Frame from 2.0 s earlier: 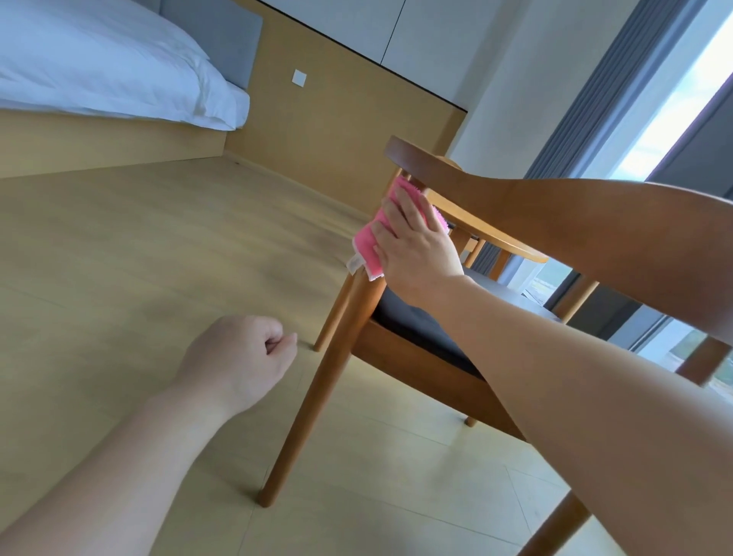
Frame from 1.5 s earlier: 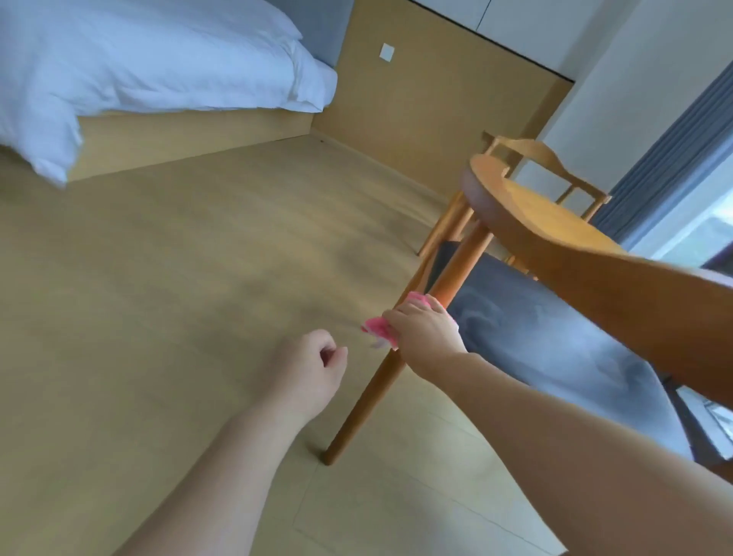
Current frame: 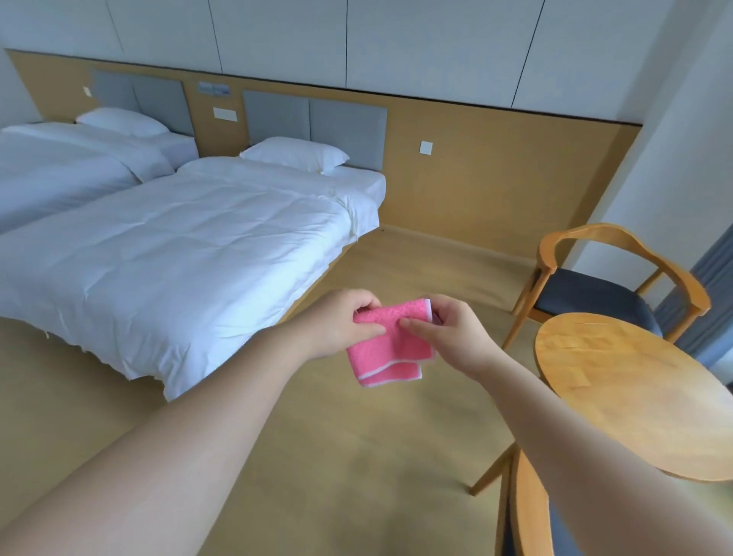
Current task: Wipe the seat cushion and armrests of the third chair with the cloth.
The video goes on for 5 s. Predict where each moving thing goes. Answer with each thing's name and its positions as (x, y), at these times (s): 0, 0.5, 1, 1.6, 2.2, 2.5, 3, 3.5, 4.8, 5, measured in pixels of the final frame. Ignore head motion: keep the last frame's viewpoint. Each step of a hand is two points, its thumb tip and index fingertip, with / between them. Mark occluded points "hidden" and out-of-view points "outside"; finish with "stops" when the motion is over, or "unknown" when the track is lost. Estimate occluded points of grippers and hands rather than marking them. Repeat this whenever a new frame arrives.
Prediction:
pink cleaning cloth: (389, 342) (427, 260) (538, 296) (528, 404) (470, 547) outside outside outside (506, 473) (505, 488)
left hand: (383, 328)/(382, 320) (414, 247)/(419, 229) (535, 278)/(544, 270) (528, 388)/(541, 381) (476, 528)/(470, 510) (493, 545)/(485, 525) (469, 498)/(465, 496) (454, 487)/(456, 491) (466, 440)/(469, 444) (466, 449)/(468, 454)
right hand: (403, 324)/(411, 325) (446, 258)/(449, 258) (561, 308)/(567, 299) (540, 430)/(546, 429) outside (482, 550)/outside outside outside (497, 481)/(508, 463) (491, 494)/(508, 481)

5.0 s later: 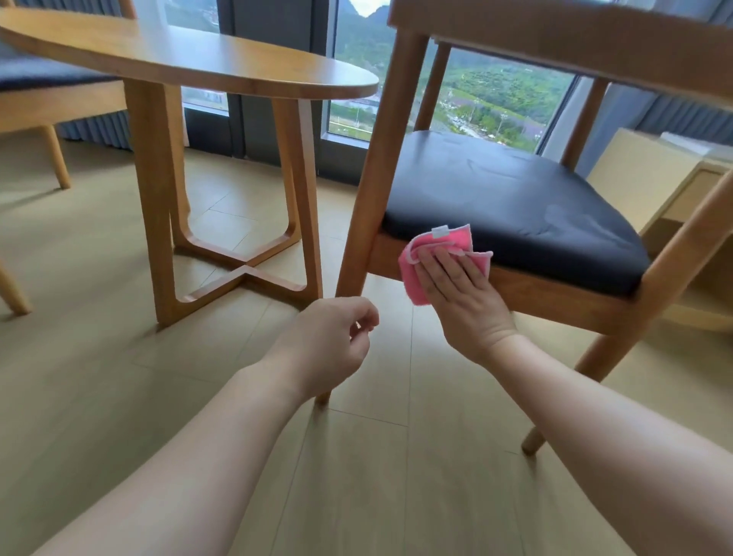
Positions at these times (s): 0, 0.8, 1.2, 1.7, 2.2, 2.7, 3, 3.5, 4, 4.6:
pink cleaning cloth: (442, 261) (619, 317) (470, 275) (417, 257) (386, 95) (392, 143) (373, 236) (386, 149) (408, 115) (376, 242)
left hand: (368, 328)/(385, 321) (451, 355)/(469, 356) (347, 332)/(361, 333) (305, 314)/(319, 311) (322, 280)/(337, 279) (308, 280)/(321, 276) (289, 282)/(304, 277) (299, 272)/(314, 265) (306, 264)/(321, 259) (315, 257)/(319, 233)
right hand: (449, 295)/(423, 256) (601, 348)/(598, 298) (476, 306)/(448, 260) (425, 278)/(389, 262) (419, 84)/(389, 79) (389, 194)/(363, 161) (366, 276)/(339, 248) (406, 174)/(368, 151) (415, 149)/(378, 118) (399, 276)/(355, 251)

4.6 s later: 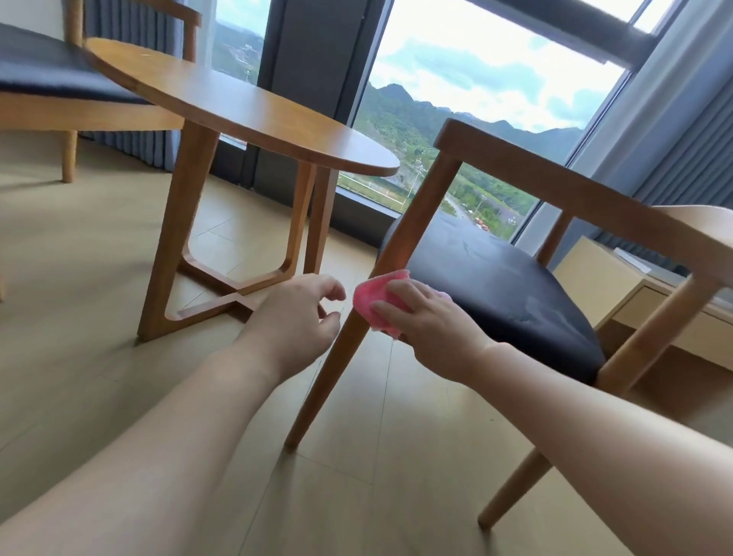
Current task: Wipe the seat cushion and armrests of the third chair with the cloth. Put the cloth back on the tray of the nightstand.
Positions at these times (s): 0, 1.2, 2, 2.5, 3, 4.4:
pink cleaning cloth: (389, 302) hidden outside outside outside (674, 280)

